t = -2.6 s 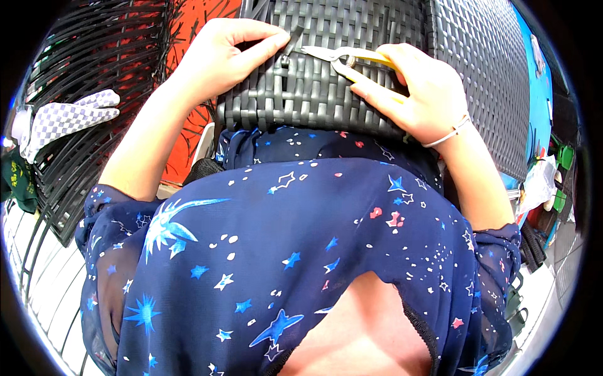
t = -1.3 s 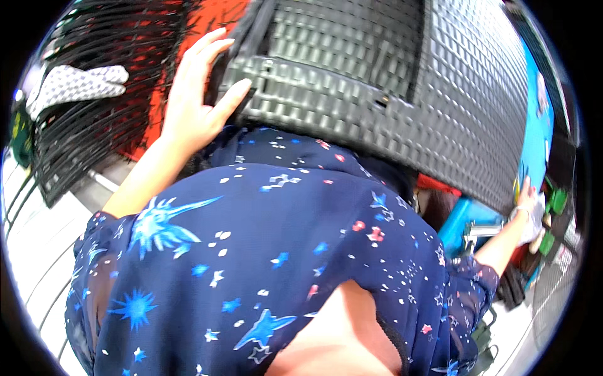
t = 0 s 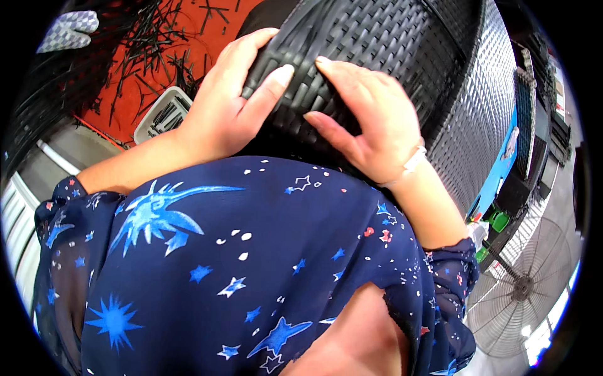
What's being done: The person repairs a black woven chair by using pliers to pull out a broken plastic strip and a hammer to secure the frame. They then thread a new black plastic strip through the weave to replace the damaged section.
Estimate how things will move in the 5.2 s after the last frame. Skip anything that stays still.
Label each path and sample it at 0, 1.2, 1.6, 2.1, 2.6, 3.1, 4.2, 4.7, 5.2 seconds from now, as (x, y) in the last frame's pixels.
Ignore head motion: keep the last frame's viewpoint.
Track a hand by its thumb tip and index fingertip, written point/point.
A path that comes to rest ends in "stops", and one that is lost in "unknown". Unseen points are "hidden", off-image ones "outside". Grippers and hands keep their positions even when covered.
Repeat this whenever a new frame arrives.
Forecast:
black woven chair panel: (363, 52) (416, 92) (406, 79) (409, 78) (411, 81) (408, 75) (407, 96) (395, 108) (399, 103)
left hand: (279, 76)/(272, 39) (318, 105)/(307, 61) (310, 98)/(301, 55) (310, 97)/(301, 55) (310, 101)/(302, 60) (312, 105)/(309, 57) (302, 104)/(300, 63) (303, 95)/(299, 59) (307, 103)/(303, 67)
right hand: (316, 118)/(324, 62) (375, 121)/(373, 106) (378, 119)/(380, 97) (374, 125)/(378, 96) (366, 119)/(377, 98) (367, 120)/(375, 104) (352, 128)/(341, 93) (341, 102)/(355, 120) (336, 122)/(349, 117)

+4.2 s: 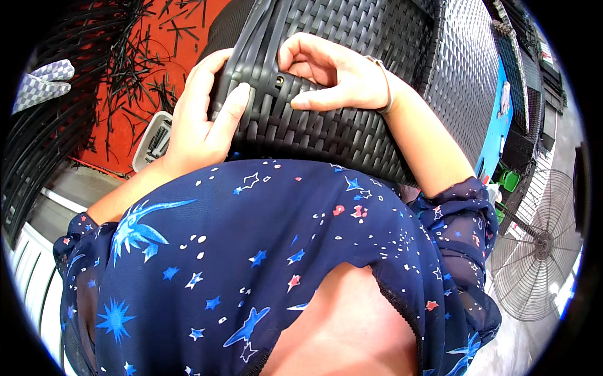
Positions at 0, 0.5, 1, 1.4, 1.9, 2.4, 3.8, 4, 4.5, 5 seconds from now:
black woven chair panel: (339, 52) (334, 69) (340, 64) (354, 71) (360, 50) (362, 44) (361, 54) stops
black plastic strip: hidden hidden hidden hidden hidden (302, 24) (327, 38) (330, 41) (321, 41) (324, 34)
left hand: (241, 92)/(233, 57) (241, 84)/(233, 53) (247, 90)/(240, 59) (264, 113)/(252, 71) (256, 76)/(257, 41) (268, 81)/(266, 48) (264, 82)/(282, 64) (256, 87)/(277, 75) (255, 49)/(263, 30) (293, 90)/(306, 46)
right hand: (294, 101)/(278, 72) (279, 80)/(304, 94) (282, 100)/(303, 95) (322, 114)/(327, 112) (316, 53)/(295, 31) (297, 37)/(308, 59) (320, 26)/(328, 43) (323, 28)/(341, 52) (333, 41)/(329, 27) (336, 29)/(329, 12)

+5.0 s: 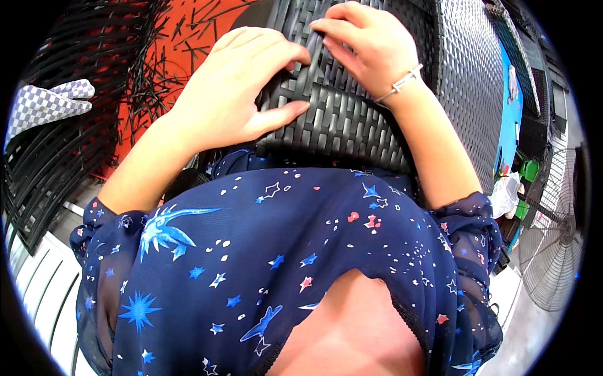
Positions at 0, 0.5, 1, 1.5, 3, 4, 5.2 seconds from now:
black woven chair panel: (358, 56) (358, 57) (350, 49) (348, 64) (350, 55) stops
black plastic strip: (317, 45) (335, 52) (346, 127) (356, 153) (338, 153) (321, 162) (331, 154)
black plastic strip: hidden hidden (198, 190) (189, 212) (178, 183) (182, 181) (189, 137)
left hand: (294, 102)/(300, 60) (284, 111)/(279, 107) (273, 115)/(270, 118) (271, 154)/(262, 152) (271, 137)/(262, 135) (272, 139)/(260, 135) (271, 122)/(270, 115)
right hand: (328, 39)/(318, 23) (348, 45)/(346, 30) (351, 125)/(344, 111) (343, 133)/(329, 114) (332, 131)/(319, 110) (326, 141)/(311, 119) (327, 124)/(326, 123)

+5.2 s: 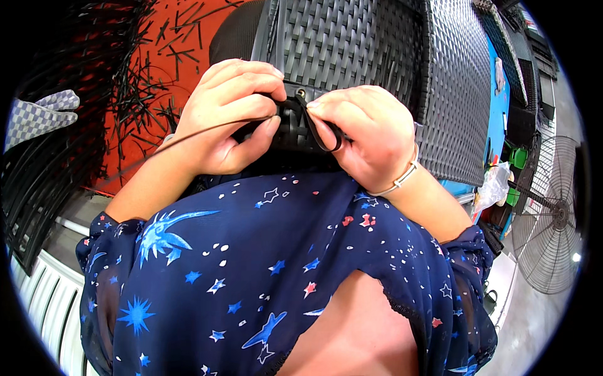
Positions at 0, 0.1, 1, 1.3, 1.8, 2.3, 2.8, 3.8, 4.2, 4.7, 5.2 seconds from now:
black woven chair panel: (344, 52) (343, 52) (352, 9) outside (357, 9) (334, 56) (334, 57) (334, 58) (329, 55) (334, 54) (339, 58)
black plastic strip: (330, 149) (335, 148) (319, 147) (314, 147) (336, 145) (335, 161) (330, 162) (327, 161) (323, 117) (317, 127) (311, 110)
black plastic strip: (184, 138) (177, 149) (196, 150) (201, 150) (187, 162) (173, 176) (173, 182) (177, 185) (172, 178) (175, 173) (180, 167)
left hand: (268, 119)/(267, 112) (265, 122)/(267, 115) (274, 128)/(272, 125) (274, 133)/(270, 128) (281, 121)/(276, 116) (271, 134)/(267, 129) (273, 131)/(270, 126) (274, 130)/(269, 126) (273, 127)/(271, 125) stops
right hand: (324, 119)/(324, 118) (322, 119)/(322, 111) (323, 136)/(321, 133) (304, 124)/(305, 119) (312, 111)/(316, 106) (317, 125)/(318, 119) (318, 122)/(318, 115) (320, 120)/(316, 111) (322, 115)/(319, 99) (321, 120)/(312, 110) (330, 99)/(321, 89)

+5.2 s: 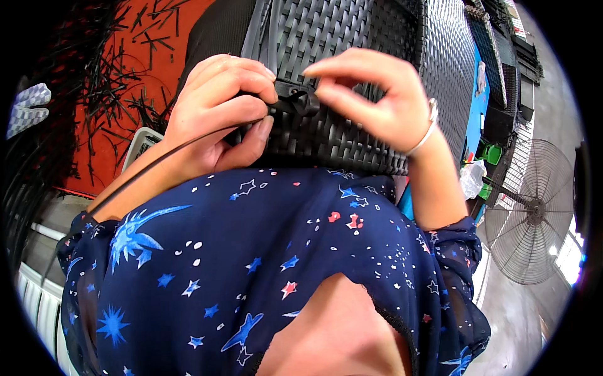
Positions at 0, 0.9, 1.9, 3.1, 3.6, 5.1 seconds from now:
black woven chair panel: (339, 47) (351, 69) (344, 72) (353, 50) (340, 41) (328, 30)
black plastic strip: (307, 102) (260, 86) (309, 41) (303, 41) stops
black plastic strip: (151, 164) (177, 137) (152, 44) (294, 17) (339, 97) (330, 123)
left hand: (258, 115)/(259, 114) (257, 117)/(253, 113) (268, 93)/(273, 86) (280, 75)/(277, 80) (263, 147)/(271, 133) (261, 160)/(267, 145)
right hand: (323, 90)/(314, 79) (268, 68)/(268, 78) (327, 13)/(323, 21) (378, 9)/outside (348, 57)/(342, 34) (301, 102)/(302, 75)

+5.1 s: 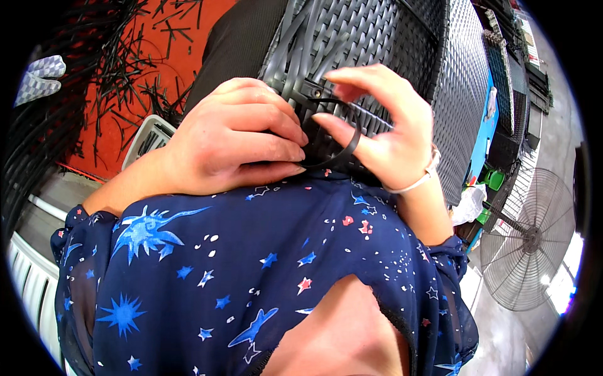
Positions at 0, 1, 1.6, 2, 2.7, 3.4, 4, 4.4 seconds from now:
black woven chair panel: (363, 52) (368, 60) (373, 81) (378, 102) (367, 86) (347, 80) (344, 71) (346, 70)
black plastic strip: (354, 141) (317, 117) (302, 129) (282, 125) (329, 46) (311, 44) hidden hidden
left hand: (283, 168)/(292, 154) (289, 164)/(284, 152) (289, 170)/(289, 156) (294, 167)/(296, 153) (285, 117)/(287, 66) (294, 68)/(295, 76) (294, 61)/(293, 65) (262, 126)/(261, 41)
right hand: (328, 117)/(333, 92) (338, 102)/(327, 85) (307, 99)/(303, 100) (308, 103)/(311, 104) (374, 14)/(370, 20) (316, 23)/(329, 41) (322, 14)/(340, 24) (389, 91)/(392, 67)

